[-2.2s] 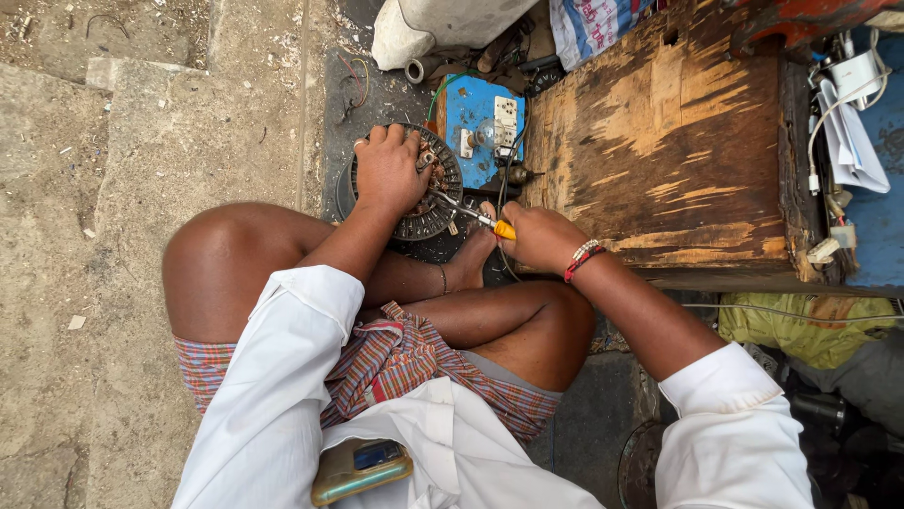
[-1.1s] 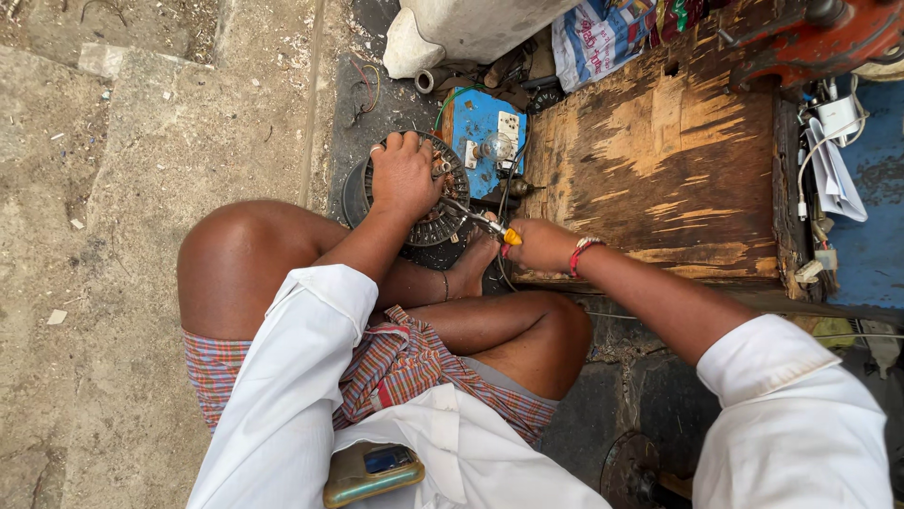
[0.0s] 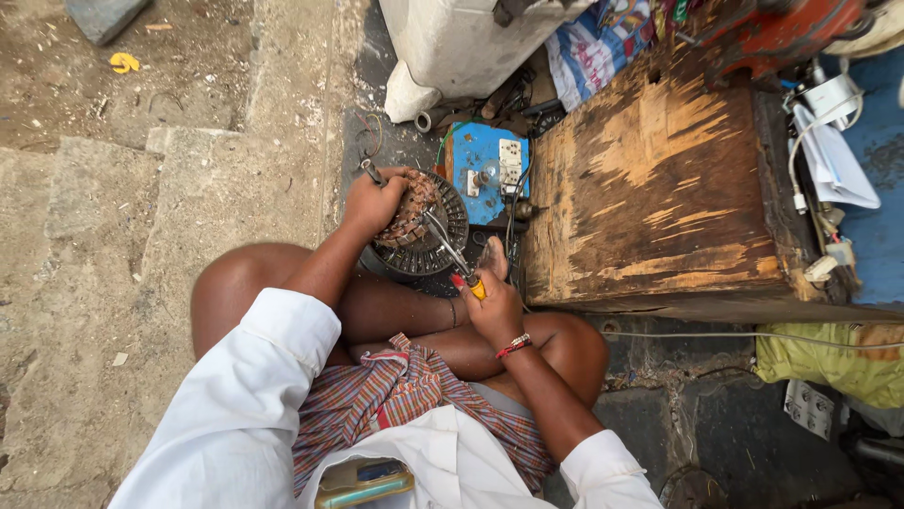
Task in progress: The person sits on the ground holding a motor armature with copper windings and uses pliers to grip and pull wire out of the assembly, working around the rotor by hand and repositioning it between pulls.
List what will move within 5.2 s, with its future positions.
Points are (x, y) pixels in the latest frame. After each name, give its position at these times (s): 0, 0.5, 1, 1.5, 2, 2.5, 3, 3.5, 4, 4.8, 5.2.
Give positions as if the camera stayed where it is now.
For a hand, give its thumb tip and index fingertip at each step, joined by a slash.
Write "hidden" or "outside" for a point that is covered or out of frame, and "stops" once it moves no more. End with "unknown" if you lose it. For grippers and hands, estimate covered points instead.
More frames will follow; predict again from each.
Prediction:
copper-wound motor armature with shaft: (404, 205) (385, 210) (404, 233) (401, 236) (401, 243) (401, 245) (394, 247) (384, 245) (396, 244) (422, 215) (421, 214)
pliers with yellow and red handles: (465, 269) (461, 264) (488, 293) (475, 298) (476, 296) (485, 295) (473, 297) (452, 301) (461, 299) (482, 277) (468, 284)
left hand: (403, 174)/(408, 165) (376, 175)/(379, 169) (392, 206)/(390, 192) (400, 230)/(386, 198) (401, 225)/(387, 202) (401, 224)/(392, 204) (391, 221)/(385, 208) (385, 217)/(368, 218) (403, 214)/(390, 195) (429, 189)/(424, 183) (427, 186)/(409, 180)
right hand: (461, 283)/(471, 279) (457, 286)/(473, 275) (487, 316)/(490, 299) (471, 315)/(503, 315) (470, 320)/(497, 310) (485, 319)/(514, 321) (467, 315)/(498, 318) (442, 318)/(471, 324) (455, 317)/(477, 321) (472, 293)/(495, 294) (456, 299)/(478, 299)

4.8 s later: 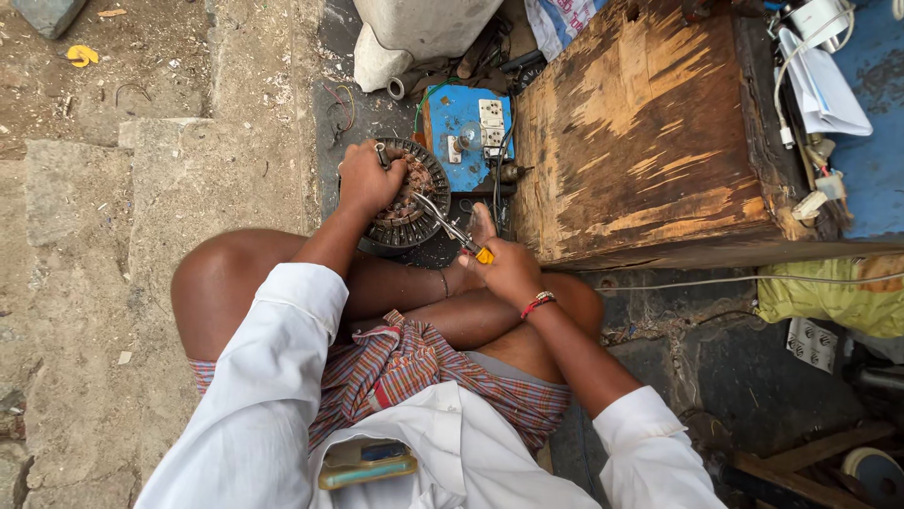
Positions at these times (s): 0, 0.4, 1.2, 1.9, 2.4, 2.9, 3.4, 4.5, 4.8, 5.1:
pliers with yellow and red handles: (469, 243) (456, 252) (480, 231) (460, 197) (437, 173) (486, 228) (482, 242) (472, 249) (471, 258) (477, 248)
left hand: (405, 157)/(400, 152) (403, 154)/(385, 150) (422, 239)/(404, 153) (419, 239)/(408, 157) (422, 237)/(407, 154) (422, 237)/(403, 160) (421, 238)/(402, 162) (428, 228)/(404, 147) (426, 237)/(397, 160) (418, 224)/(380, 155)
right hand: (460, 260)/(484, 259) (445, 267)/(468, 266) (481, 252)/(510, 249) (493, 205)/(503, 186) (451, 149)/(453, 143) (504, 252)/(517, 241) (496, 261)/(506, 247) (467, 266)/(476, 265) (465, 281)/(469, 279) (474, 269)/(481, 255)

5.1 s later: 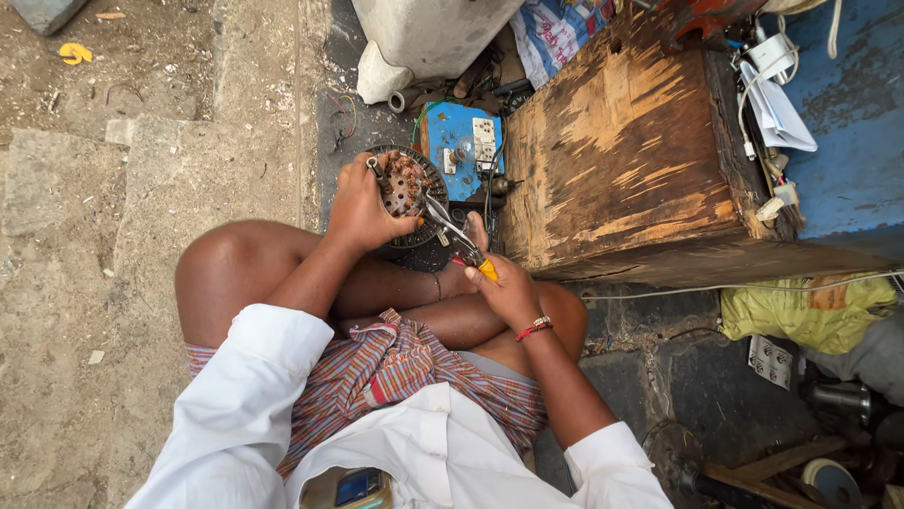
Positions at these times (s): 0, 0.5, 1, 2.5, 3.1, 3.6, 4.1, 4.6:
copper-wound motor armature with shaft: (397, 187) (398, 194) (398, 195) (407, 204) (410, 199) (389, 240) (296, 185) (280, 190)
pliers with yellow and red handles: (470, 252) (463, 253) (459, 255) (462, 261) (469, 262) (452, 298) (378, 240) (348, 235)
left hand: (416, 225)/(384, 158) (408, 232)/(381, 158) (408, 235)/(382, 161) (414, 248)/(396, 175) (427, 232)/(407, 167) (388, 214)/(383, 201) (289, 156)/(291, 151) (288, 153)/(292, 179)
right hand: (467, 271)/(474, 259) (462, 269)/(471, 254) (459, 269)/(466, 261) (455, 274)/(467, 274) (462, 281)/(479, 282) (448, 315)/(461, 308) (375, 256)/(394, 253) (336, 248)/(353, 245)

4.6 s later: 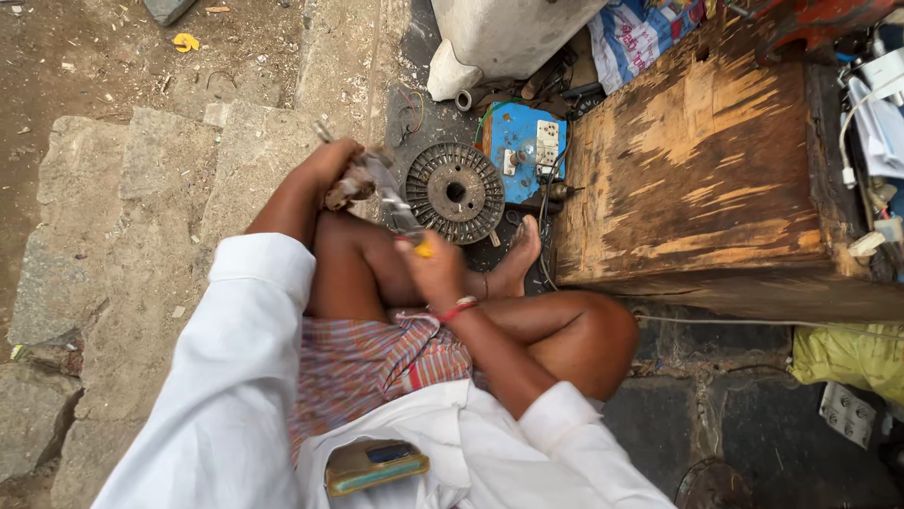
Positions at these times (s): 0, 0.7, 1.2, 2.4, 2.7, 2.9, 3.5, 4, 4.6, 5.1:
copper-wound motor armature with shaft: (349, 178) (414, 191) (456, 190) (452, 186) stops
pliers with yellow and red handles: (407, 226) (503, 241) (528, 261) (506, 278) (502, 273) (505, 274) (501, 270) (495, 258) stops
left hand: (360, 143)/(361, 169) (415, 162)/(412, 148) (467, 173)/(464, 153) (468, 217)/(463, 210) (467, 215)/(463, 209) (466, 216)/(464, 208) (466, 214)/(464, 208) (468, 214)/(467, 207) (456, 200)/(459, 189) (476, 185)/(464, 163)
right hand: (394, 238)/(410, 236) (491, 257)/(497, 266) (521, 277)/(534, 280) (501, 293)/(512, 295) (498, 287)/(511, 288) (499, 288)/(512, 283) (497, 286)/(510, 280) (492, 272)/(505, 272) (489, 268)/(503, 254) (488, 271)/(505, 269)

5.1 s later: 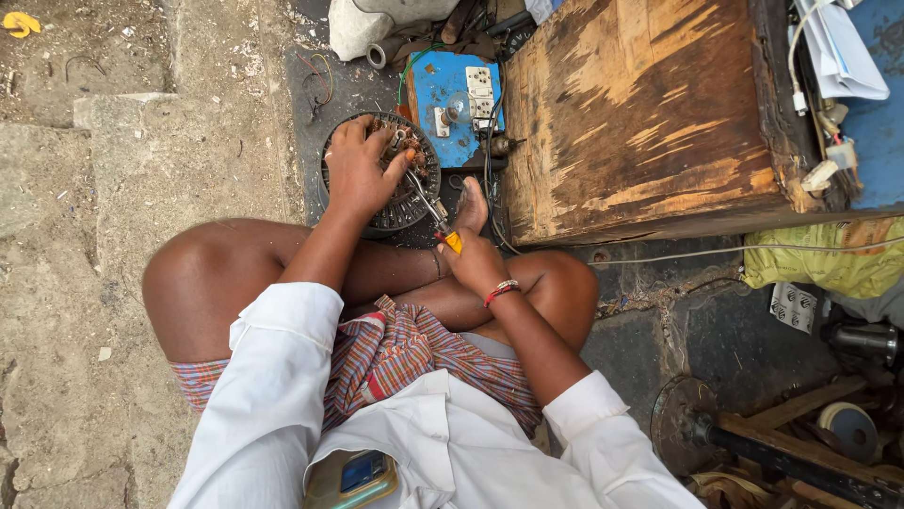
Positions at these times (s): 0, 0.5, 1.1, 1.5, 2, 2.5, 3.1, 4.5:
pliers with yellow and red handles: (439, 225) (430, 228) (480, 258) (459, 252) (475, 237) (472, 207) (477, 209) (470, 210)
left hand: (406, 156)/(388, 133) (401, 138)/(382, 131) (397, 134)/(380, 118) (399, 153)/(385, 127) (395, 157)/(385, 117) (369, 143)/(362, 120) (474, 213)/(478, 218) (361, 169)/(357, 153)
right hand: (440, 245)/(457, 239) (412, 246)/(420, 261) (469, 285)/(476, 295) (461, 276)/(466, 271) (482, 255)/(494, 259) (491, 234)/(508, 222) (492, 225)/(513, 218) (485, 231)/(498, 221)

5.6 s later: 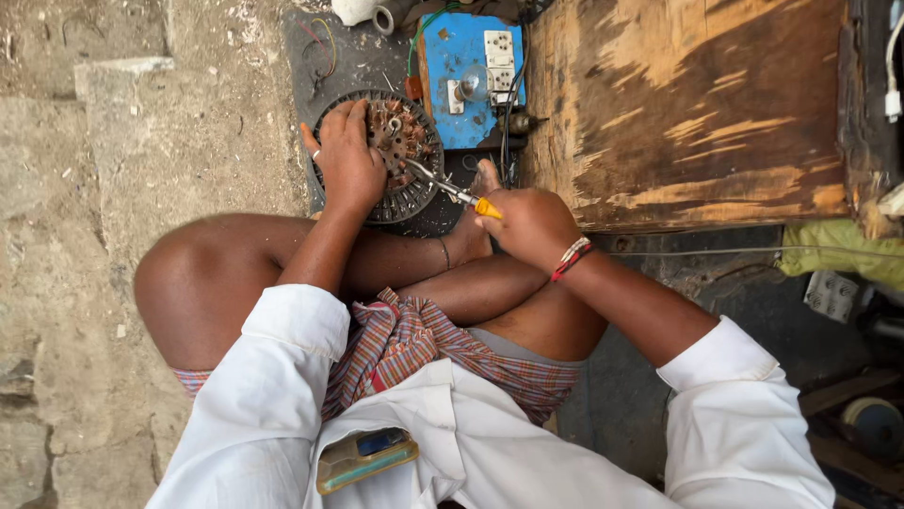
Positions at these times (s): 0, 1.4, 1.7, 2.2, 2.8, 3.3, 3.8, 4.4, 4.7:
left hand: (361, 150)/(359, 103) (366, 150)/(360, 102) (364, 152)/(357, 103) (362, 157)/(337, 110) (397, 188)/(369, 102) (405, 196)/(371, 107) stops
right hand: (479, 226)/(492, 216) (475, 219)/(489, 219) (475, 219)/(482, 210) (482, 215)/(484, 195) (494, 217)/(508, 205) (488, 221)/(514, 214) (479, 225)/(493, 221) (488, 218)/(518, 212) (484, 220)/(494, 219)

